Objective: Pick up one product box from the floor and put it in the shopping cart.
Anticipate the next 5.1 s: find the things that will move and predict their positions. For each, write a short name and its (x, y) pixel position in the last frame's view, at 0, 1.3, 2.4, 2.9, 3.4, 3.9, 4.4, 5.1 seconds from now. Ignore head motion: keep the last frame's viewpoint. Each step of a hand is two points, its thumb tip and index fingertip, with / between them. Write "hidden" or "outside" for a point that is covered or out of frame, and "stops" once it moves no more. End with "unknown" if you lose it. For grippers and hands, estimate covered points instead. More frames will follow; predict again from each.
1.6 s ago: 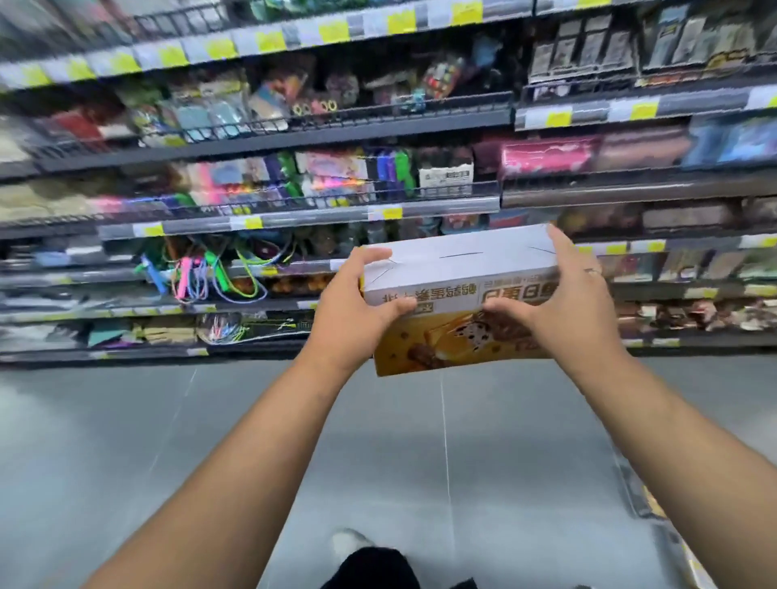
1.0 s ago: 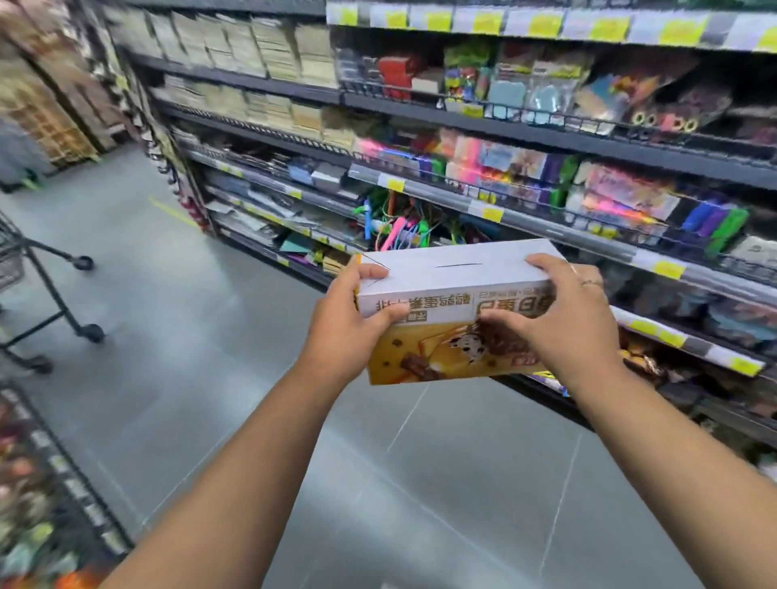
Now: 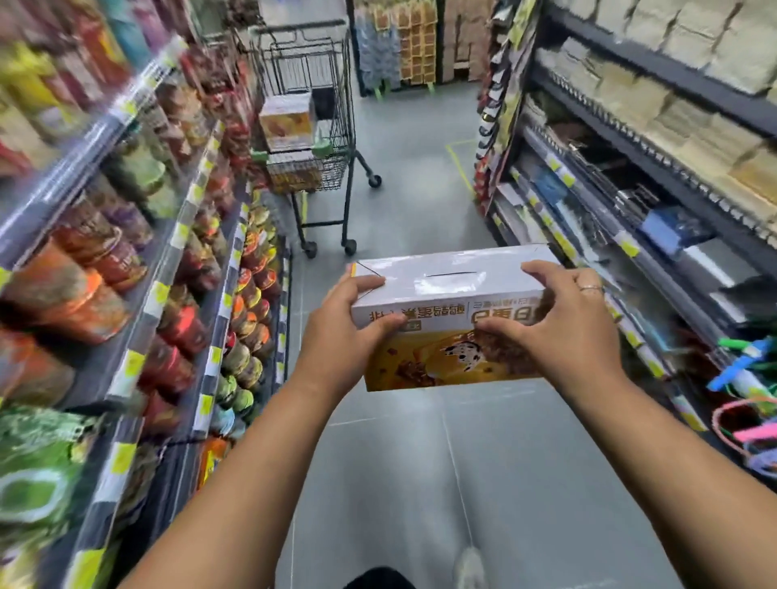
yellow and white snack box: (454, 318) (296, 136) (290, 117) (294, 140) stops
left hand: (402, 316)/(387, 282) (257, 99)/(248, 85) (261, 88)/(259, 80) (267, 112)/(268, 106) (266, 123)/(268, 115) (273, 111)/(268, 109) (267, 65)/(258, 60) (230, 36)/(205, 29)
right hand: (477, 323)/(519, 265) (289, 93)/(304, 74) (291, 84)/(295, 75) (295, 105)/(299, 103) (294, 115)/(296, 113) (297, 111)/(301, 107) (279, 68)/(274, 58) (233, 38)/(207, 21)

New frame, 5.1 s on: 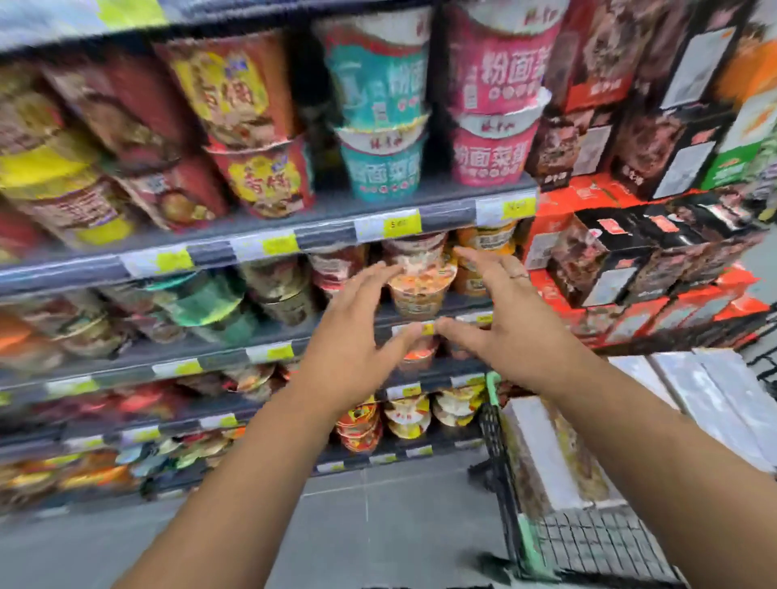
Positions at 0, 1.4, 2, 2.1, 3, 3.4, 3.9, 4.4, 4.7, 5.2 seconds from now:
left hand: (411, 321)/(390, 264) outside outside outside outside outside outside outside outside outside
right hand: (427, 326)/(442, 249) outside outside outside outside outside outside outside outside outside

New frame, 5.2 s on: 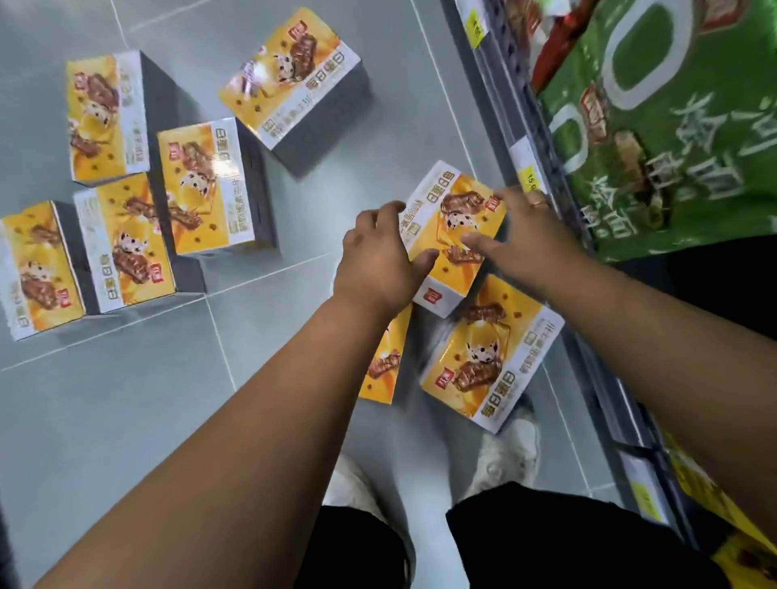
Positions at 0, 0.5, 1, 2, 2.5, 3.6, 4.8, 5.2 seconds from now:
yellow and white snack box: (449, 236) (443, 239) (423, 233) hidden hidden hidden hidden hidden
left hand: (434, 248)/(399, 203) (434, 240)/(400, 207) (405, 247)/(380, 196) unknown
right hand: (462, 233)/(498, 191) (453, 202)/(492, 182) (433, 204)/(486, 182) unknown

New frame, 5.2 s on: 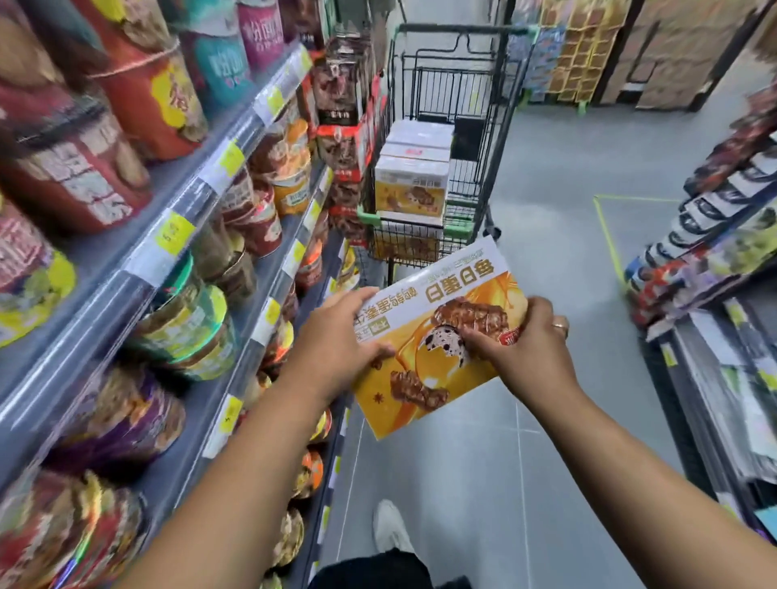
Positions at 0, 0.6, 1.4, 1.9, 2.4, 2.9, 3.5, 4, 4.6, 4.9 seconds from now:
yellow and white snack box: (435, 336) (441, 174) (420, 157) (415, 169) (410, 177) (412, 161) (439, 129) hidden hidden hidden
left hand: (398, 339)/(378, 277) (418, 176)/(406, 144) (401, 160)/(402, 143) (387, 186)/(391, 172) (386, 189)/(387, 184) (392, 173)/(378, 165) (389, 159)/(353, 155) (429, 267)/(367, 291) unknown
right hand: (464, 323)/(515, 295) (458, 174)/(493, 165) (436, 168)/(454, 170) (433, 175)/(444, 193) (435, 184)/(450, 188) (429, 170)/(439, 158) (399, 159)/(375, 135) (434, 252)/(350, 226) unknown

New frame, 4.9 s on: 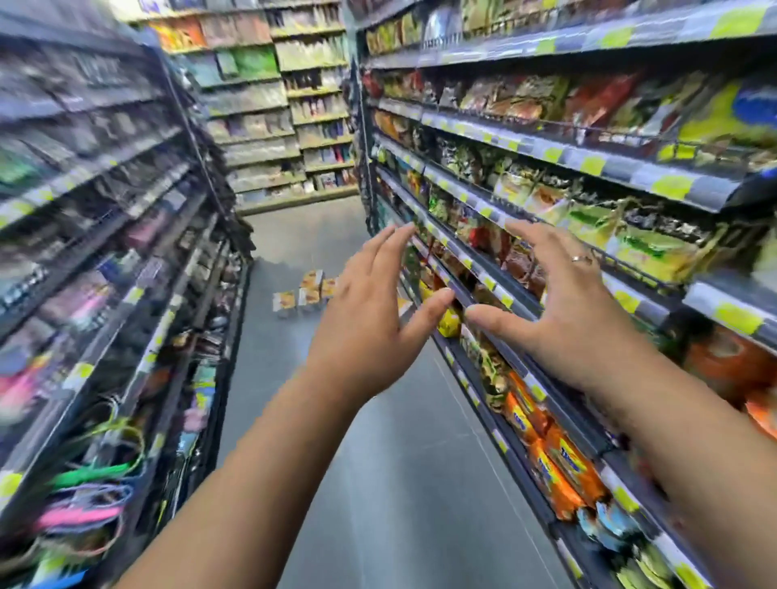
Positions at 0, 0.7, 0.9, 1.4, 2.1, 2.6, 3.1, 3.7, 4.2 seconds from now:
yellow and white snack box: (364, 309) (364, 309) (364, 309) (364, 309) (364, 309) (364, 309) (364, 309) (363, 308) (357, 295)
left hand: (447, 290)/(408, 226) (346, 216)/(324, 189) (339, 204)/(322, 180) (343, 189)/(333, 174) (334, 188)/(328, 183) (340, 226)/(334, 221) (350, 272)/(344, 269) (358, 309)/(348, 311) (348, 297)/(346, 295)
right hand: (470, 308)/(502, 219) (360, 215)/(372, 180) (347, 197)/(363, 172) (351, 183)/(360, 165) (343, 187)/(352, 175) (348, 226)/(358, 220) (358, 273)/(364, 267) (364, 303)/(370, 297) (360, 289)/(367, 284)

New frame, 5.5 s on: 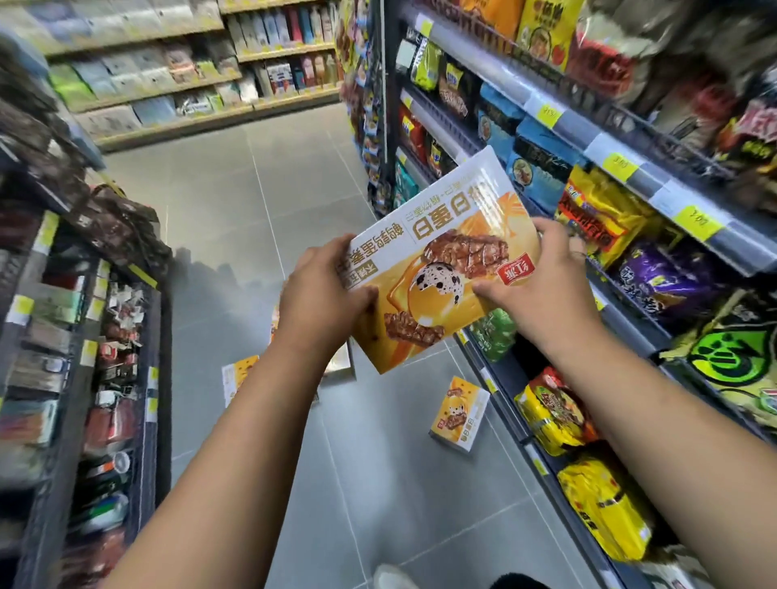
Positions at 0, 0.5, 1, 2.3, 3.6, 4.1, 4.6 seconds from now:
yellow and white snack box: (437, 261) outside hidden hidden hidden hidden hidden
left hand: (378, 287)/(359, 228) (752, 414)/(718, 295) outside unknown
right hand: (481, 283)/(536, 222) outside unknown

